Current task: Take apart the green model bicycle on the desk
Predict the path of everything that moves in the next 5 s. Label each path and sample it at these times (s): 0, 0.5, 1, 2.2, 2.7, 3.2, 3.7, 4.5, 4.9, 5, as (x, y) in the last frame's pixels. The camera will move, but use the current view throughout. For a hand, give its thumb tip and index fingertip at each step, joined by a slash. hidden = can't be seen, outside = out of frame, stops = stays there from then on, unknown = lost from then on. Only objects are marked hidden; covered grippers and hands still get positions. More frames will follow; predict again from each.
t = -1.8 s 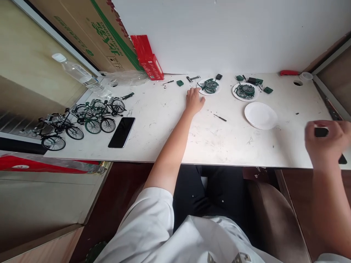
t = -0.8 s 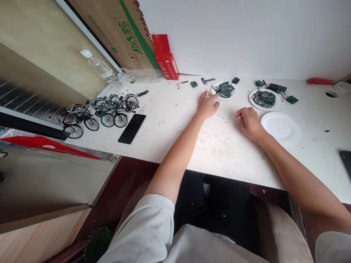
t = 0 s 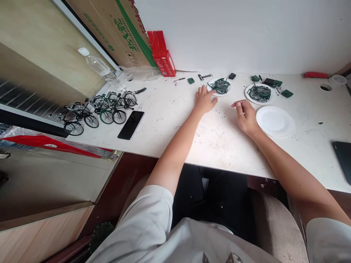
small black screwdriver: (239, 105) (241, 106) (242, 104) (245, 104) (245, 103) (242, 107) (243, 109) (237, 109) (233, 112) (233, 112)
white paper plate: (219, 87) (217, 89) (217, 88) (220, 89) (222, 92) (224, 95) (217, 101) (212, 111) stops
bunch of green model bicycle parts: (220, 85) (219, 87) (219, 87) (222, 89) (223, 92) (226, 95) (219, 101) (214, 111) (217, 115) (218, 116)
left hand: (215, 98)/(216, 93) (211, 93)/(209, 87) (212, 95)/(209, 82) (210, 94)/(209, 84) (213, 98)/(212, 85) (212, 102)/(213, 89) (208, 105)/(209, 95) (204, 104)/(207, 98) (207, 106)/(211, 97) (206, 104)/(209, 94)
right hand: (238, 102)/(232, 108) (238, 102)/(234, 108) (240, 101)/(234, 105) (239, 100)/(235, 104) (238, 99)/(237, 103) (236, 100)/(235, 103) (235, 103)/(234, 107) (232, 105)/(228, 112) (226, 109)/(226, 115) (226, 109)/(226, 116)

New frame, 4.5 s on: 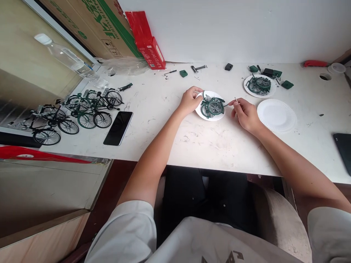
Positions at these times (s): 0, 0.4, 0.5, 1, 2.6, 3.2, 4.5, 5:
small black screwdriver: (237, 104) (232, 107) (232, 107) (236, 105) hidden hidden (249, 95) (249, 97)
white paper plate: (210, 106) (211, 107) (209, 107) (190, 90) (237, 89) (232, 89) (180, 78) (182, 77)
white paper plate: (276, 115) (276, 115) (276, 115) (276, 115) hidden (235, 88) (180, 79) (182, 78)
bunch of green model bicycle parts: (212, 107) (215, 111) (217, 113) (218, 117) stops
left hand: (201, 99)/(203, 93) (204, 101)/(207, 91) (203, 99)/(206, 88) (181, 77)/(181, 74) (222, 90)/(215, 90) (216, 90)/(216, 82) (181, 74)/(172, 72) (181, 77)/(171, 71)
right hand: (233, 100)/(228, 107) (226, 104)/(225, 111) (226, 104)/(225, 111) (230, 101)/(227, 108) unknown

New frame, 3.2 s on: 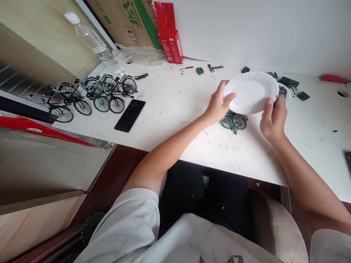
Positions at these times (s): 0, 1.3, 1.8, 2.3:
white paper plate: (251, 93) (199, 76) (200, 75) (167, 81)
white paper plate: (253, 93) (199, 76) (200, 76) (167, 82)
left hand: (234, 92)/(233, 84) (201, 72)/(192, 68) (199, 75)/(191, 68) (165, 81)/(159, 76)
right hand: (268, 99)/(260, 102) (256, 101)/(259, 105) (254, 103)/(256, 106) (252, 104)/(255, 106)

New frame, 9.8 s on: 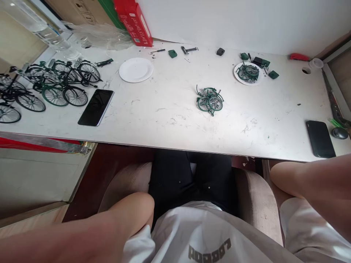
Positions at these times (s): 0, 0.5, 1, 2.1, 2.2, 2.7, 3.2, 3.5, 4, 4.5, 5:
green model bicycle wheel: hidden hidden hidden hidden hidden hidden (216, 99) (226, 103) (225, 106) stops

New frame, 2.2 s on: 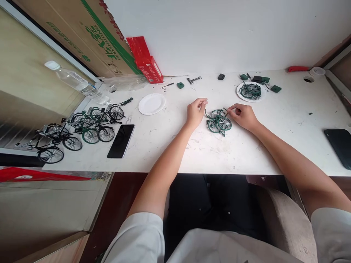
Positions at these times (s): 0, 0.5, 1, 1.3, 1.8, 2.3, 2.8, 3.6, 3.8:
green model bicycle wheel: hidden hidden (226, 124) (235, 126) (235, 129) stops
left hand: (204, 102)/(208, 101) (205, 101)/(205, 102) (204, 100)/(205, 103) (204, 101)/(204, 104) (205, 103)/(206, 106) (205, 104)/(207, 107) (206, 106)/(210, 106) stops
right hand: (228, 111)/(228, 113) (221, 125)/(223, 116) (220, 130)/(222, 119) (227, 123)/(226, 120) (220, 124)/(222, 118) (223, 120)/(222, 118) (224, 121)/(224, 119) (226, 116)/(229, 116) (226, 114)/(231, 116)

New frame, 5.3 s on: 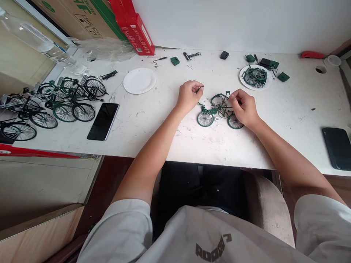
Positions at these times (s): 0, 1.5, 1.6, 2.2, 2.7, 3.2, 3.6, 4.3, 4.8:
green model bicycle frame: (226, 104) (226, 105) (226, 105) (227, 106) (226, 105) (226, 105) (223, 97) (233, 98) (233, 97)
left hand: (201, 90)/(203, 88) (215, 103)/(215, 96) (217, 110)/(217, 98) (210, 114)/(209, 86) (209, 111)/(208, 92) (215, 108)/(215, 95) (211, 96)/(212, 96) (212, 106)/(212, 97) (209, 100)/(211, 82)
right hand: (228, 94)/(231, 101) (225, 104)/(229, 103) (225, 105)/(229, 104) (226, 101)/(231, 96) (223, 122)/(225, 106) (222, 115)/(225, 111) (226, 100)/(232, 101) (227, 108)/(232, 104) (230, 105)/(235, 102)

